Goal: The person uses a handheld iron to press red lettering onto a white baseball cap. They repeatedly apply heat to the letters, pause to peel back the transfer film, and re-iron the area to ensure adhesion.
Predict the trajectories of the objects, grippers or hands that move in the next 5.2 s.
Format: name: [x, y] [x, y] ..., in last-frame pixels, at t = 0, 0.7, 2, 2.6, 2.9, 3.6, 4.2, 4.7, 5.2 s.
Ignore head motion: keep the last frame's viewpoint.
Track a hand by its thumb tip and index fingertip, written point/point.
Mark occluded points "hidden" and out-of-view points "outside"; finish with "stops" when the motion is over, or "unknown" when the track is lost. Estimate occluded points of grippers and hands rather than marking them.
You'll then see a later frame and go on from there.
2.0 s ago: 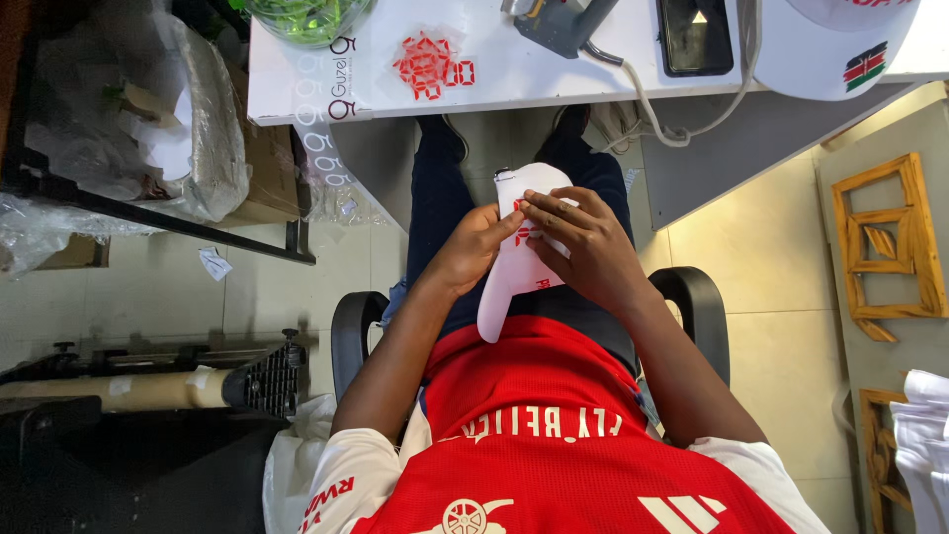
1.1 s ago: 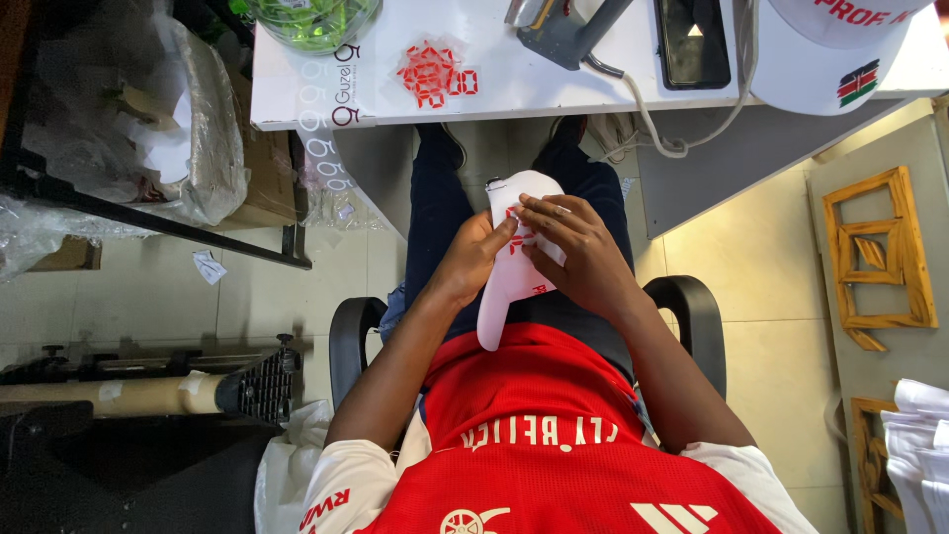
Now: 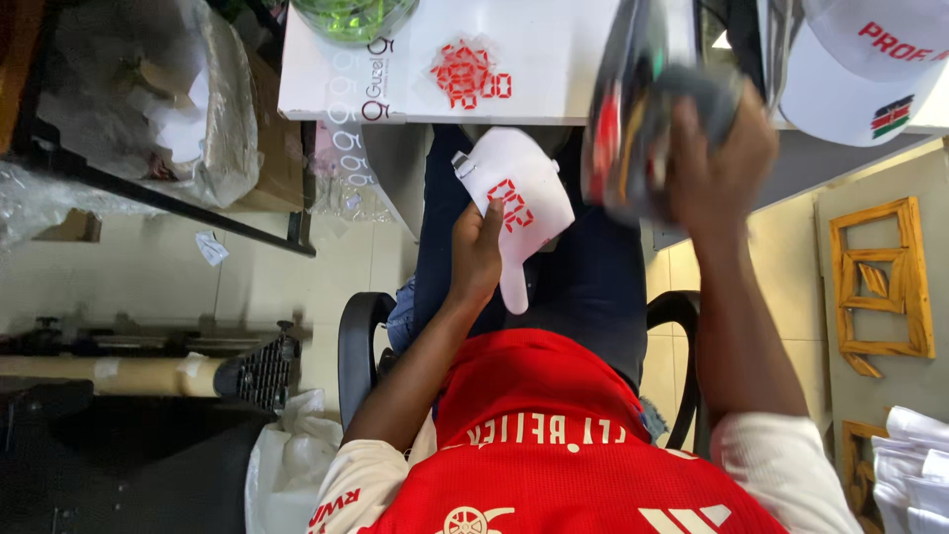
white baseball cap with red numbers: [516, 200] [509, 192] [513, 196] [514, 193] [513, 191] [511, 196] [513, 199] [503, 214] [511, 220]
gray and red clothes iron: [645, 119] [564, 240] [565, 246] [558, 253] [555, 255] [568, 251] [575, 250] [589, 257] [566, 272]
left hand: [498, 198]/[516, 195] [485, 193]/[517, 194] [462, 203]/[511, 188] [459, 202]/[517, 188] [461, 208]/[518, 192] [466, 213]/[522, 195] [486, 211]/[515, 198] [494, 218]/[503, 199] [479, 213]/[506, 216]
right hand: [683, 104]/[682, 106] [570, 256]/[595, 254] [572, 258]/[599, 251] [566, 268]/[587, 257] [564, 271]/[586, 259] [572, 265]/[601, 260] [576, 263]/[607, 254] [603, 267]/[622, 259] [569, 290]/[589, 273]

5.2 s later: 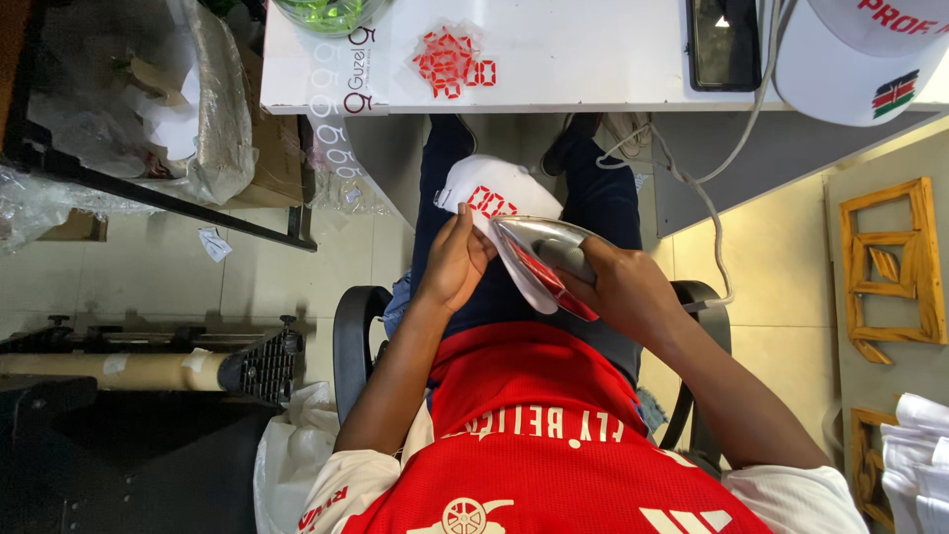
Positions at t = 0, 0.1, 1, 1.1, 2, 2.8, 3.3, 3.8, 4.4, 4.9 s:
white baseball cap with red numbers: [498, 208] [496, 207] [502, 202] [501, 206] [503, 200] [498, 205] [491, 185] stops
gray and red clothes iron: [553, 260] [554, 259] [568, 246] [570, 248] [576, 248] [579, 249] [555, 247] [554, 248] [557, 250] [553, 243]
left hand: [465, 202]/[493, 204] [463, 203]/[494, 205] [475, 208]/[497, 205] [476, 212]/[496, 209] [475, 211]/[501, 205] [472, 216]/[497, 207] [464, 205]/[497, 188] [449, 212]/[499, 189] stops
right hand: [556, 278]/[577, 260] [557, 278]/[577, 260] [572, 264]/[600, 254] [572, 265]/[598, 255] [584, 270]/[609, 255] [584, 265]/[610, 249] [567, 270]/[593, 252] [557, 269]/[586, 257] [565, 274]/[590, 258] [560, 258]/[589, 246]

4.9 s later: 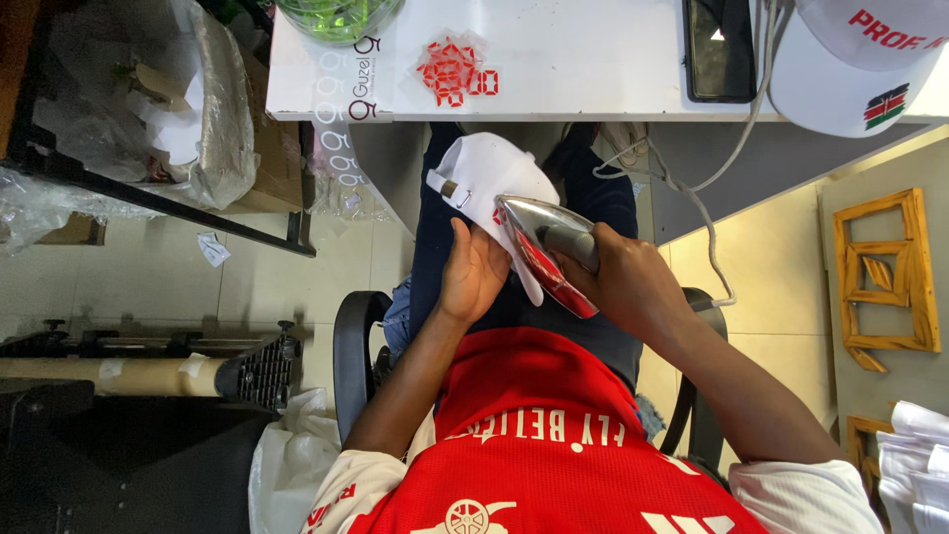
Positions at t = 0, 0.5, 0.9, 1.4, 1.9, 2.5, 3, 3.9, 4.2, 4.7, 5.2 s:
white baseball cap with red numbers: [494, 191] [488, 193] [486, 193] [482, 190] [481, 189] [484, 185] [479, 188] [488, 211] [489, 204] [494, 206] [497, 222]
left hand: [455, 219]/[504, 192] [448, 218]/[496, 191] [450, 219]/[493, 193] [444, 221]/[486, 192] [435, 225]/[481, 194] [436, 220]/[482, 189] [443, 219]/[479, 191] [463, 221]/[488, 197] [461, 216]/[485, 192] [472, 218]/[494, 200] [471, 209]/[491, 223]
right hand: [560, 263]/[588, 251] [559, 260]/[589, 248] [559, 257]/[586, 246] [546, 269]/[571, 251] [544, 274]/[567, 258] [549, 270]/[573, 255] [549, 262]/[574, 250] [565, 265]/[590, 254] [564, 271]/[587, 253] [567, 275]/[595, 257] [567, 279]/[593, 257]

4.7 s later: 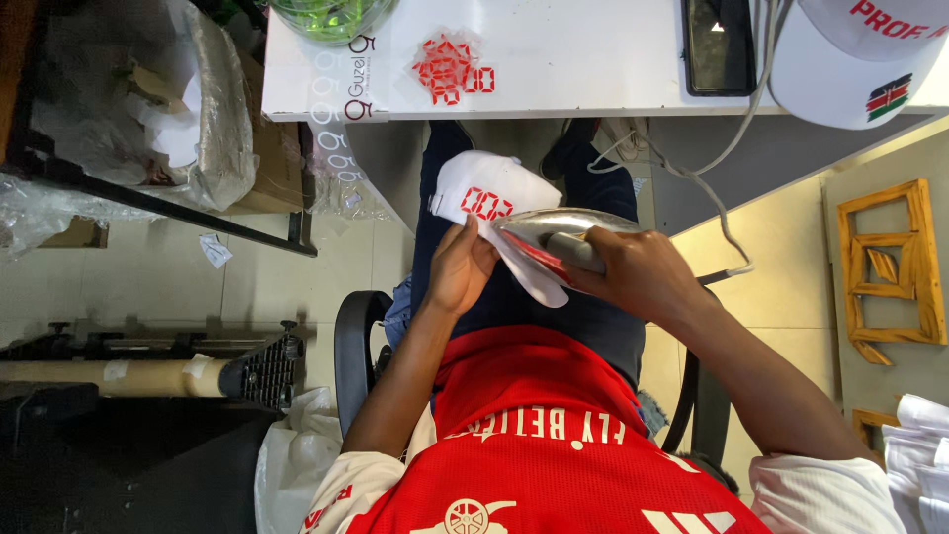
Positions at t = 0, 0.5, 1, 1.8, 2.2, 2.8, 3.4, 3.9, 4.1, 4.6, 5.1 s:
gray and red clothes iron: [566, 246] [568, 246] [568, 245] [570, 250] [569, 246] [546, 249] [544, 243] [549, 245] [544, 252] stops
left hand: [471, 217]/[493, 198] [469, 208]/[490, 221] [470, 213]/[496, 226] [472, 219]/[501, 212] [479, 215]/[492, 188] [457, 217]/[500, 195] [453, 213]/[493, 190] stops
right hand: [566, 274]/[594, 255] [566, 278]/[592, 255] [567, 278]/[594, 258] [563, 268]/[594, 250] [569, 263]/[597, 246] [543, 264]/[572, 249] [551, 264]/[580, 252] [558, 262]/[580, 249] [550, 271]/[575, 255] stops

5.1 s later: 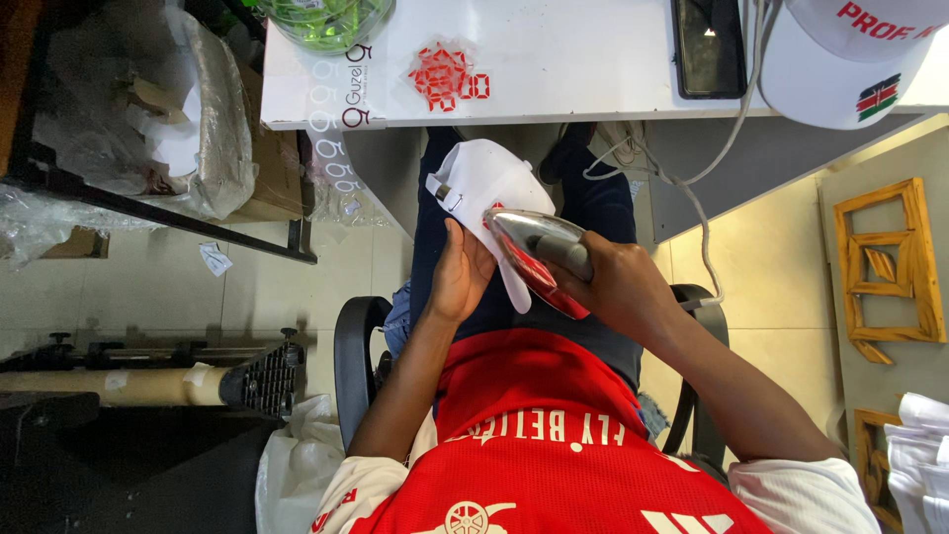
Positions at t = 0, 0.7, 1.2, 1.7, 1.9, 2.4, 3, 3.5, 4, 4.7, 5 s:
white baseball cap with red numbers: [489, 196] [485, 197] [489, 205] [496, 208] [497, 205] [498, 218] [511, 234] [511, 227] [524, 204] [517, 223] [523, 226]
gray and red clothes iron: [543, 255] [544, 254] [560, 258] [569, 260] [571, 257] [597, 226] [619, 10] [605, 15] [601, 42] stops
left hand: [447, 219]/[489, 198] [457, 222]/[495, 201] [489, 229]/[489, 196] [482, 227]/[501, 220] [482, 227]/[503, 214] [470, 227]/[487, 204] [470, 225]/[496, 205] [492, 231]/[507, 226] [532, 239]/[538, 274] [513, 220]/[522, 261] [513, 217]/[525, 263]
right hand: [547, 270]/[570, 254] [552, 275]/[576, 259] [564, 281]/[590, 266] [566, 287]/[601, 271] [571, 284]/[606, 271] [614, 234]/[638, 221] outside/[657, 6] [688, 36]/outside [577, 182]/[547, 175] [534, 207]/[532, 203] [533, 229]/[526, 225]

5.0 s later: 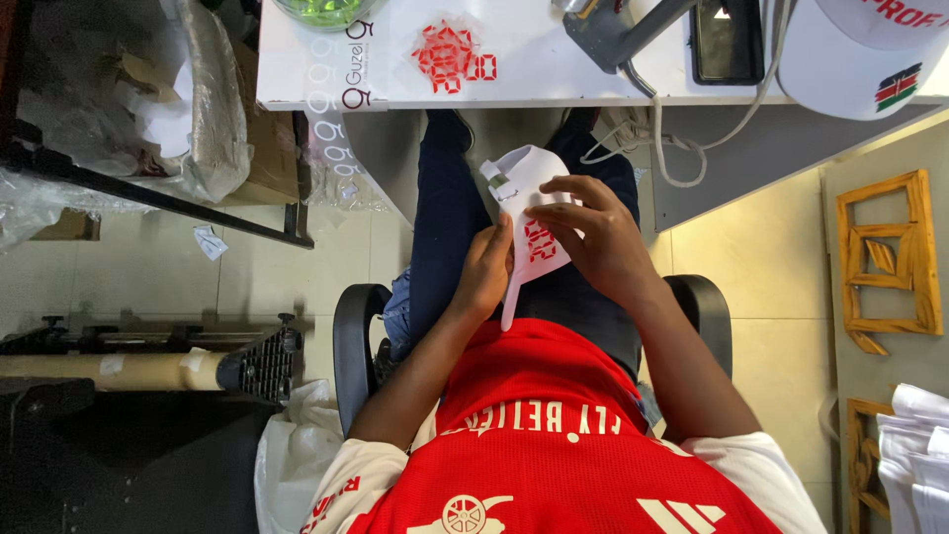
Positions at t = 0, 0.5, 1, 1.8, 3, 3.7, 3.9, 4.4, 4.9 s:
white baseball cap with red numbers: [531, 217] [537, 224] [537, 223] [542, 225] [535, 223] [532, 212] [524, 212] [512, 226] [513, 204]
left hand: [520, 207]/[531, 254] [518, 202]/[534, 252] [533, 211]/[546, 249] [530, 210]/[543, 247] [524, 209]/[539, 241] [512, 222]/[536, 214] [507, 224]/[517, 198] [482, 218]/[488, 195] [467, 214]/[491, 192]
right hand: [541, 221]/[534, 216] [550, 229]/[550, 220] [555, 230]/[553, 228] [566, 210]/[558, 200] [560, 228]/[561, 227] [646, 115]/[674, 89] [661, 23]/outside [664, 38]/outside [656, 41]/outside

